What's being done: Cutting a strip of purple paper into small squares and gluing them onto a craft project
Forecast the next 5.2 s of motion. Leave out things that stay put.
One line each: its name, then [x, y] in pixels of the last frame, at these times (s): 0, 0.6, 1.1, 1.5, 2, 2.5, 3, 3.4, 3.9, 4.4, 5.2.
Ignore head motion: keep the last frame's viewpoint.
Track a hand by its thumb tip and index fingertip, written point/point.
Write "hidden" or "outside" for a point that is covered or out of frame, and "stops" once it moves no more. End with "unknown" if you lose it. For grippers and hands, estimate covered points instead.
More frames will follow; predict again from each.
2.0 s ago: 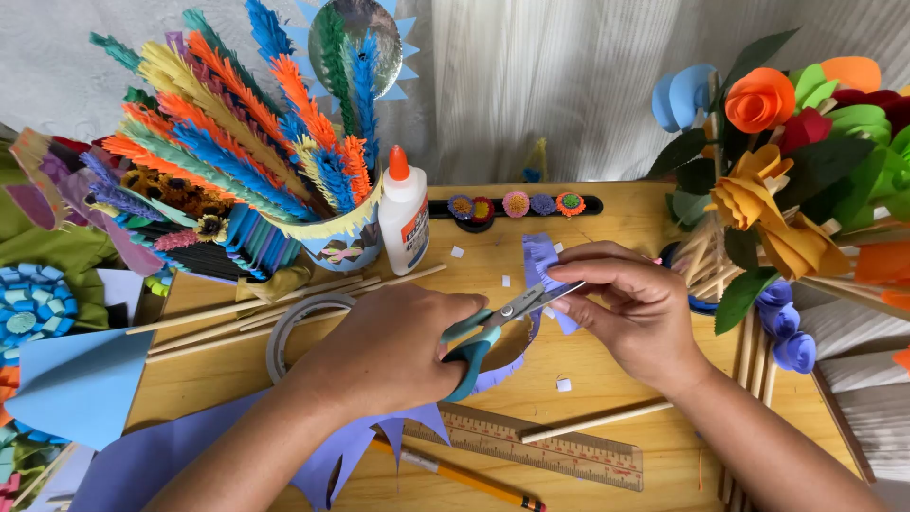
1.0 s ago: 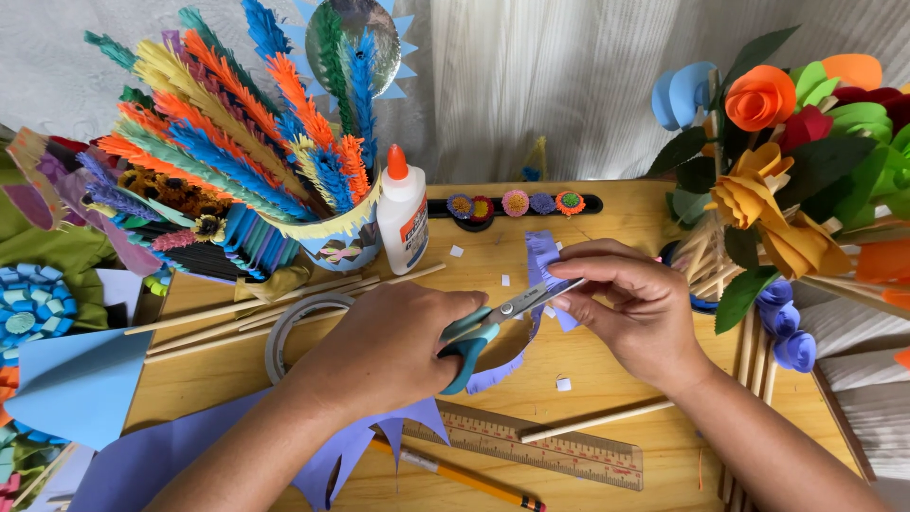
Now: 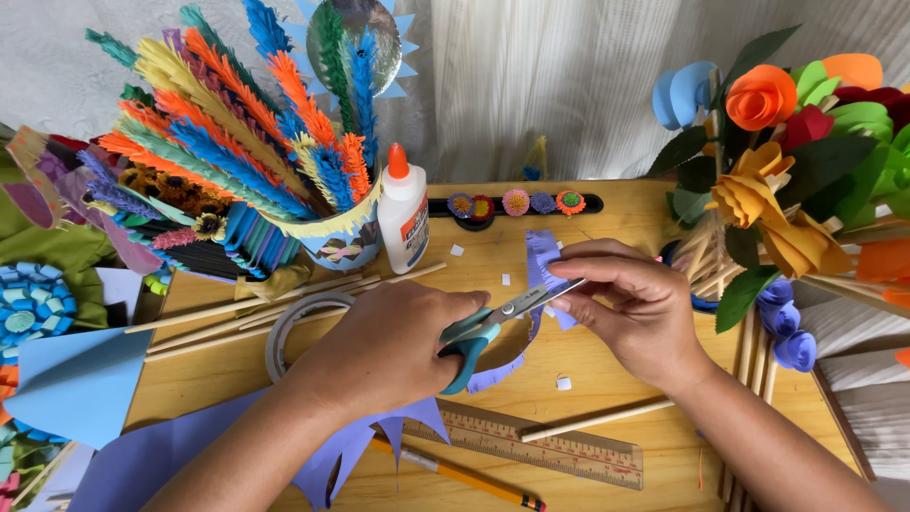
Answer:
left hand: [456, 348]/[492, 295] [457, 346]/[491, 286] [454, 347]/[490, 291] [452, 352]/[491, 300] [452, 353]/[490, 296] [450, 351]/[490, 299] [450, 352]/[487, 310] [452, 358]/[483, 319] [448, 360]/[481, 315] [446, 355]/[489, 295] [459, 355]/[474, 324]

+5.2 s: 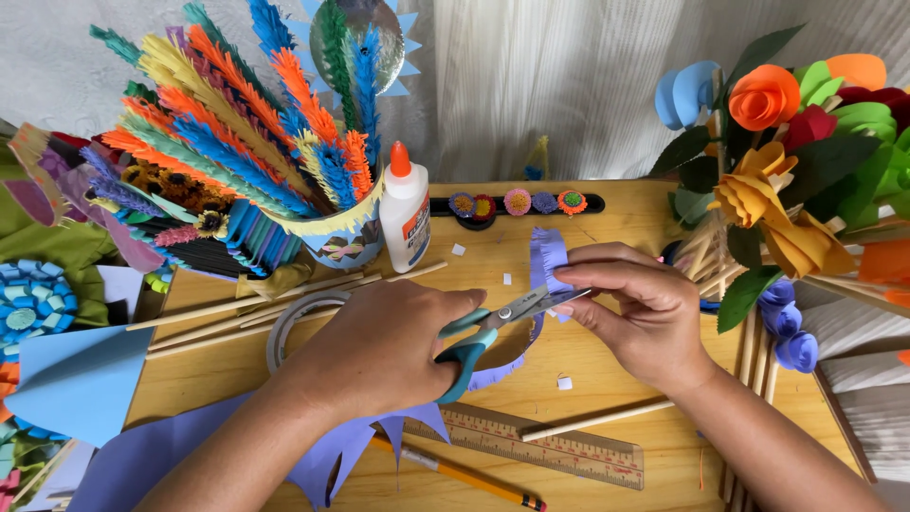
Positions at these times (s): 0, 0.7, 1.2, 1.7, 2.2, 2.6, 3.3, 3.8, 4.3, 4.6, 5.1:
left hand: [459, 354]/[475, 324] [453, 351]/[465, 341] [461, 357]/[481, 310] [464, 359]/[474, 319] [455, 354]/[482, 291] [454, 349]/[479, 316] [457, 359]/[483, 293] [460, 357]/[484, 297] [456, 355]/[481, 293] [461, 349]/[480, 302] [460, 350]/[483, 301]

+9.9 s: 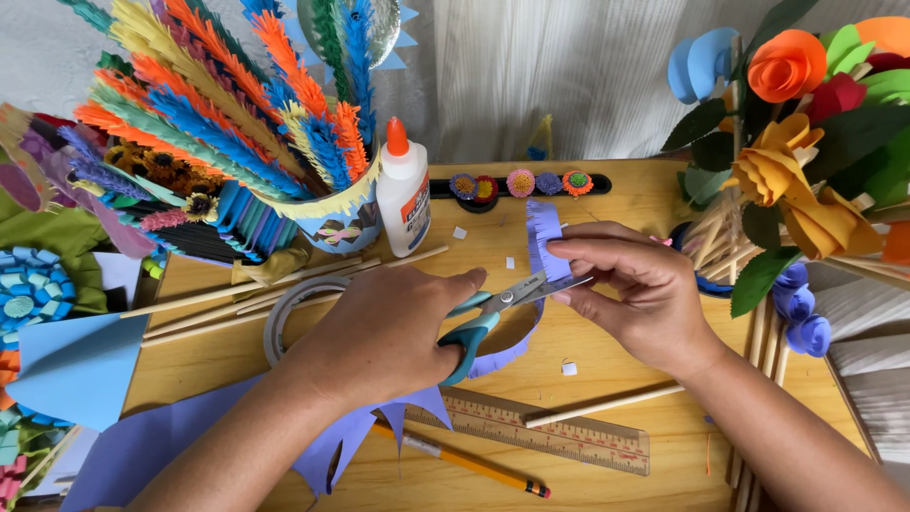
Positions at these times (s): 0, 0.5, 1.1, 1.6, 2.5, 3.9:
left hand: [452, 344]/[481, 273] [444, 338]/[479, 265] [449, 335]/[482, 272] [444, 341]/[482, 281] [437, 350]/[470, 285] [434, 353]/[453, 315]
right hand: [557, 297]/[553, 251] [560, 294]/[555, 245] [555, 296]/[551, 246] [604, 282]/[564, 263] [584, 262]/[571, 249] [557, 284]/[541, 268]

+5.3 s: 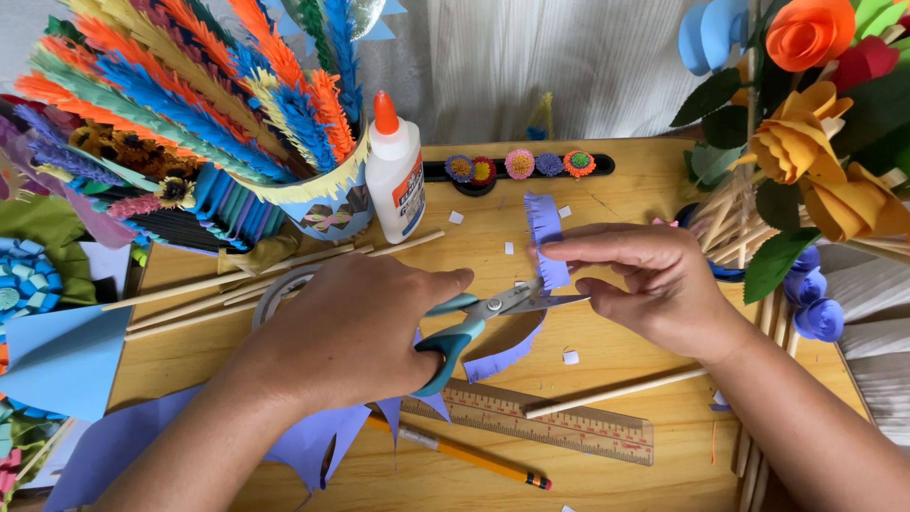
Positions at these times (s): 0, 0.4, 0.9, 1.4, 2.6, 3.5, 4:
fringed purple paper strip: [545, 233] [547, 235] [548, 235] [547, 236] [548, 234] [561, 221] [538, 218]
left hand: [427, 352]/[471, 273] [435, 357]/[475, 284] [436, 354]/[475, 287] [435, 354]/[473, 288] [429, 343]/[460, 310] [410, 341]/[461, 262] [414, 336]/[457, 263]
right hand: [578, 289]/[550, 250] [582, 283]/[554, 256] [588, 284]/[554, 257] [584, 285]/[550, 255] [575, 279]/[549, 254] [590, 253]/[573, 233] [576, 279]/[576, 214]

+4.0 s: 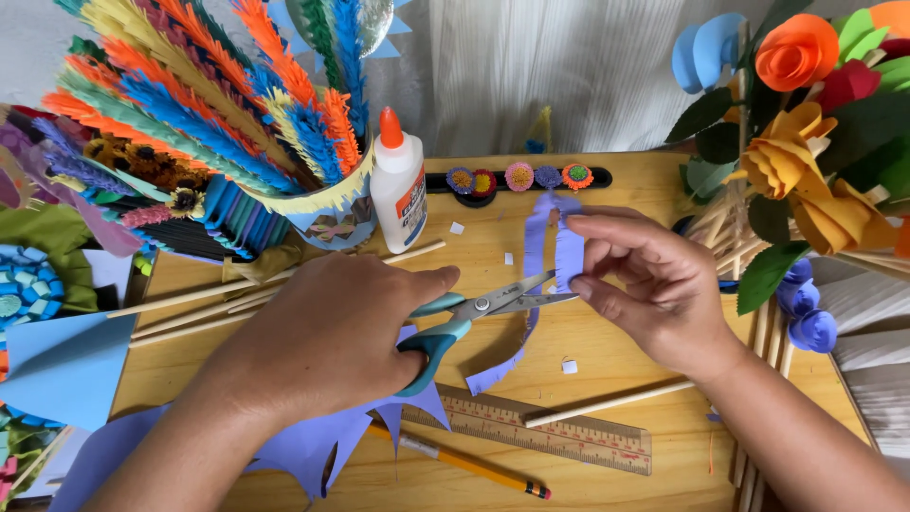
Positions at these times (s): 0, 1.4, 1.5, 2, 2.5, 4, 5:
teal-handled scissors: [469, 310] [483, 322] [482, 320] [480, 325] [455, 310] [486, 303] [487, 305]
fringed purple paper strip: [537, 230] [540, 253] [541, 254] [542, 263] [552, 233] [529, 225] [535, 231]
left hand: [416, 345]/[458, 273] [426, 361]/[472, 285] [425, 359]/[473, 284] [419, 368]/[470, 288] [401, 347]/[432, 296] [421, 340]/[475, 266] [428, 341]/[476, 271]
right hand: [575, 290]/[574, 226] [559, 320]/[563, 230] [557, 317]/[564, 232] [558, 321]/[559, 254] [578, 296]/[581, 214] [579, 301]/[577, 204] [575, 297]/[561, 257]

